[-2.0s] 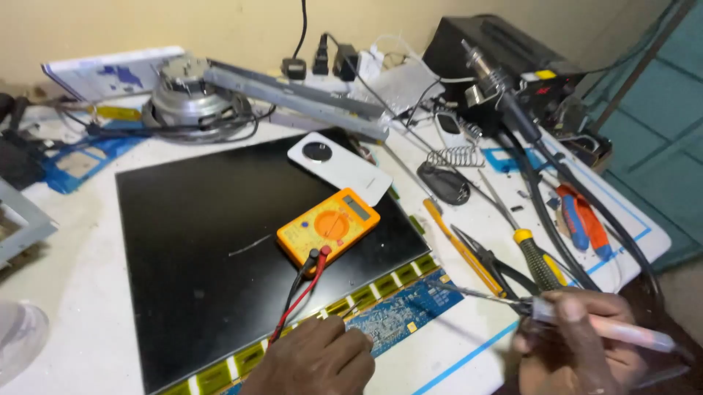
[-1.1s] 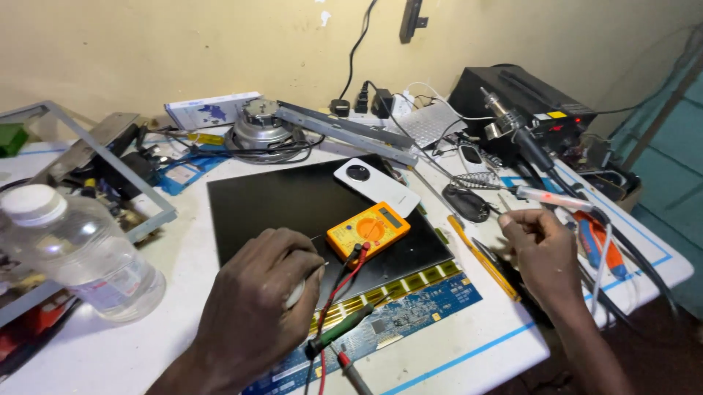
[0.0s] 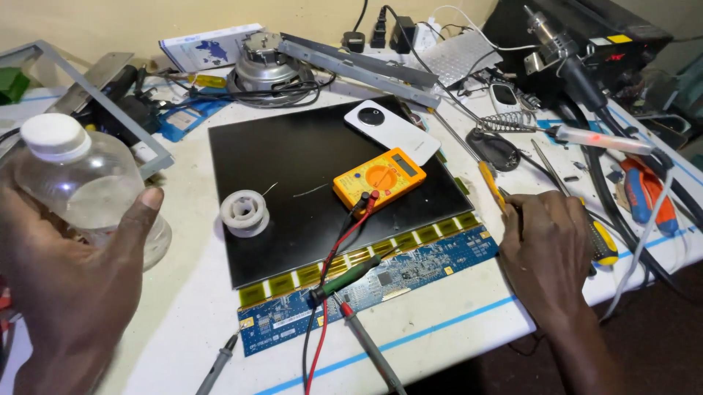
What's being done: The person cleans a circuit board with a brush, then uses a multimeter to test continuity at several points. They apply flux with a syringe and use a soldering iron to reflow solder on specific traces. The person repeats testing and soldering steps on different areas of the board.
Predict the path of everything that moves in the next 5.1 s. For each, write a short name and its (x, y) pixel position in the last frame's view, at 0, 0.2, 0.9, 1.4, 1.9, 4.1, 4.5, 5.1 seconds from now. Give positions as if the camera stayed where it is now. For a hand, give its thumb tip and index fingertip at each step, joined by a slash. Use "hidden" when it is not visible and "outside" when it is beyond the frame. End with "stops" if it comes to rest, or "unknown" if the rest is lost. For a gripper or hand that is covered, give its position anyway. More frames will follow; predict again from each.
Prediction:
clear plastic bottle with white cap: (93, 197) (261, 210) (556, 282) (501, 308) (487, 394) hidden (393, 309) (235, 247)
orange toothbrush: (497, 192) (538, 229) (580, 358) (571, 344) outside (601, 390) (550, 346) (470, 277)
left hand: (159, 197)/(42, 142) (296, 250)/(229, 135) (572, 338)/(541, 228) (511, 350)/(498, 254) outside/(466, 370) unknown
right hand: (511, 214)/(511, 203) (553, 246)/(539, 230) (594, 376)/(572, 349) (578, 375)/(569, 341) outside/(602, 388) outside/(598, 387) unknown

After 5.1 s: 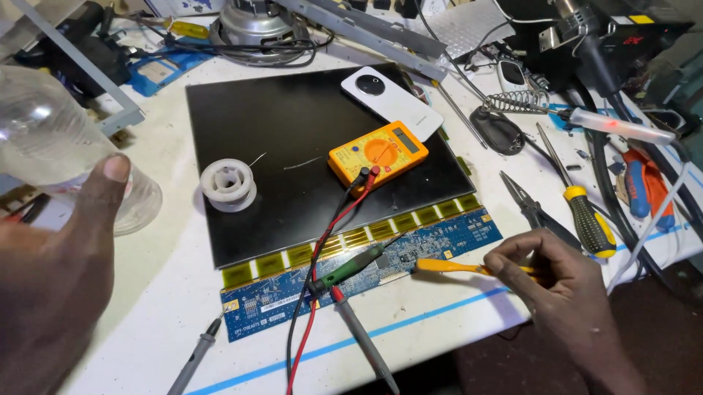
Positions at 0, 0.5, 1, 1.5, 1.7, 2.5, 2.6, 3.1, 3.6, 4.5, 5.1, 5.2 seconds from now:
clear plastic bottle with white cap: (231, 232) (90, 168) stops
orange toothbrush: (483, 269) (489, 229) (490, 240) (470, 255) (467, 259) (480, 255) (458, 274) (451, 280) (454, 287) (460, 277) (463, 284) (462, 286)
right hand: (493, 264)/(494, 261) (483, 231)/(506, 237) (483, 242)/(502, 246) (467, 254)/(488, 258) (466, 262)/(483, 264) (470, 263)/(492, 270) (458, 270)/(480, 278) (457, 274)/(476, 279) (462, 284)/(478, 282) (453, 283)/(473, 291) (461, 284)/(478, 292) (451, 289)/(471, 306)

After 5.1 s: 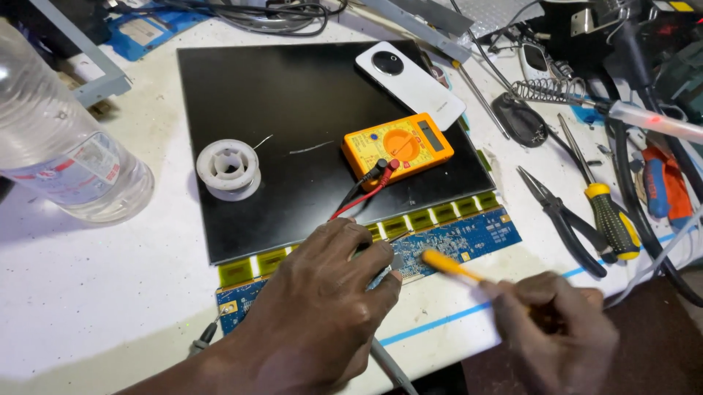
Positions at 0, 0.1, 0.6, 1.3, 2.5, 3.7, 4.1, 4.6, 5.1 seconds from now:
soldering iron with translucent handle: (633, 114) (633, 114) (633, 114) (633, 114) (683, 166) (572, 270) (564, 273) (568, 282) (566, 291)
orange toothbrush: (483, 283) (482, 285) (475, 287) (577, 221) (526, 212) stops
left hand: (362, 312)/(384, 286) (364, 310)/(386, 287) (365, 306)/(384, 287) (372, 305)/(388, 287) (368, 308)/(404, 283) (364, 289)/(399, 258) (360, 291)/(399, 258) (361, 290)/(396, 260) (366, 292)/(402, 257)
right hand: (487, 286)/(506, 296) (476, 291)/(498, 310) (471, 298)/(492, 303) (596, 241)/(607, 230) outside (581, 270)/(570, 254) (580, 275)/(565, 260) (574, 287)/(560, 260) (586, 301)/(567, 272)

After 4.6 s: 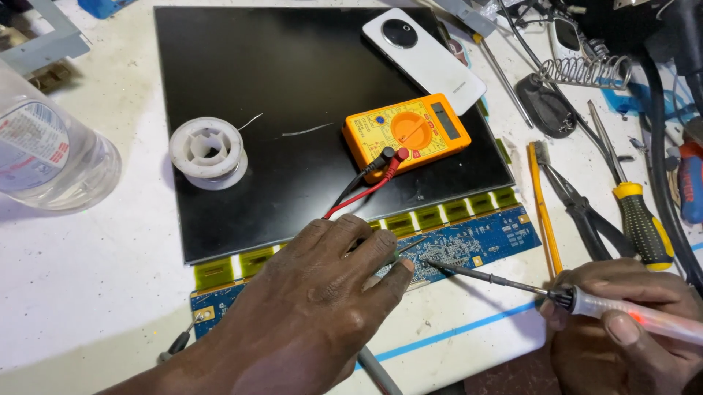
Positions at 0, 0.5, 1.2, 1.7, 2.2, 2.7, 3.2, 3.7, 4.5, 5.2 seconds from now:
soldering iron with translucent handle: (599, 306) (597, 318) (602, 314) (585, 335) (583, 339) (572, 348) (576, 349) (582, 354) (589, 353) (587, 355)
left hand: (356, 302)/(398, 272) (362, 304)/(405, 268) (356, 302)/(403, 270) (372, 297)/(405, 265) (361, 296)/(402, 267) (359, 300)/(405, 266) (369, 303)/(408, 267) (380, 304)/(410, 269) (382, 300)/(406, 270) (375, 302)/(406, 270)
right hand: (603, 311)/(586, 276) (618, 330)/(595, 292) (628, 312)/(631, 330) (597, 324)/(557, 357) (595, 327)/(552, 367) (596, 360)/(583, 326) (580, 359)/(582, 333) (576, 372)/(576, 337) (564, 363)/(584, 337) (563, 364)/(581, 341)

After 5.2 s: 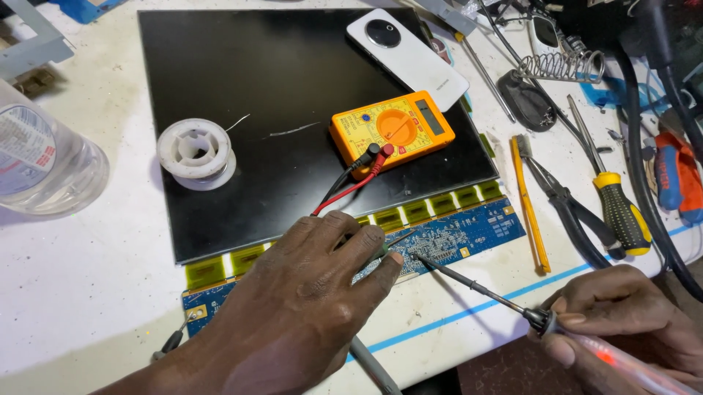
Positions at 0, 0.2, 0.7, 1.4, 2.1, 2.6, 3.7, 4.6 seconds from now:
soldering iron with translucent handle: (566, 331) (574, 335) (599, 313) (611, 268) outside outside (670, 103) (670, 103)
small green screwdriver: (380, 251) (380, 251) (380, 251) (380, 251) hidden hidden (312, 200) (277, 182)
red and grey multimeter probe: (370, 361) (370, 361) (370, 361) (370, 361) (370, 361) (370, 361) (370, 361) (422, 312)
left hand: (365, 293)/(394, 259) (367, 290)/(395, 260) (363, 290)/(397, 259) (409, 283)/(417, 247) (403, 289)/(426, 255) (375, 301)/(387, 285) (317, 198)/(353, 146) (263, 214)/(304, 182)
right hand: (547, 345)/(563, 322) (555, 344)/(576, 323) (564, 308)/(575, 304) (628, 277)/(606, 252) outside outside (495, 256)/(501, 238) (426, 323)/(426, 289)

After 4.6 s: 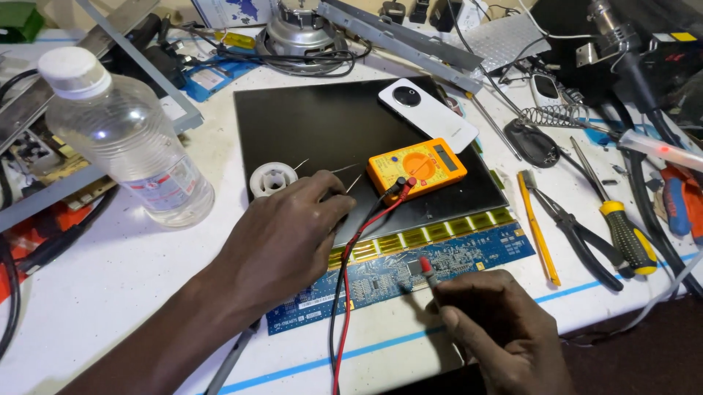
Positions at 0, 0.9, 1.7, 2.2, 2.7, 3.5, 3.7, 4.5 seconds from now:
small green screwdriver: (333, 204) (336, 242) (336, 242) (354, 222) (310, 183) (293, 179) stops
red and grey multimeter probe: (444, 307) (529, 255) (532, 265) (516, 273) (517, 273) (506, 280) stops
left hand: (323, 226)/(352, 204) outside/(237, 340) (399, 304)/(418, 279) (354, 237)/(383, 216) (295, 207)/(334, 185) (392, 276)/(402, 269) stops
right hand: (447, 314)/(446, 287) (534, 245)/(509, 236) (491, 255)/(492, 241) (474, 258)/(476, 246) (473, 260)/(479, 245) (460, 264)/(463, 258) stops

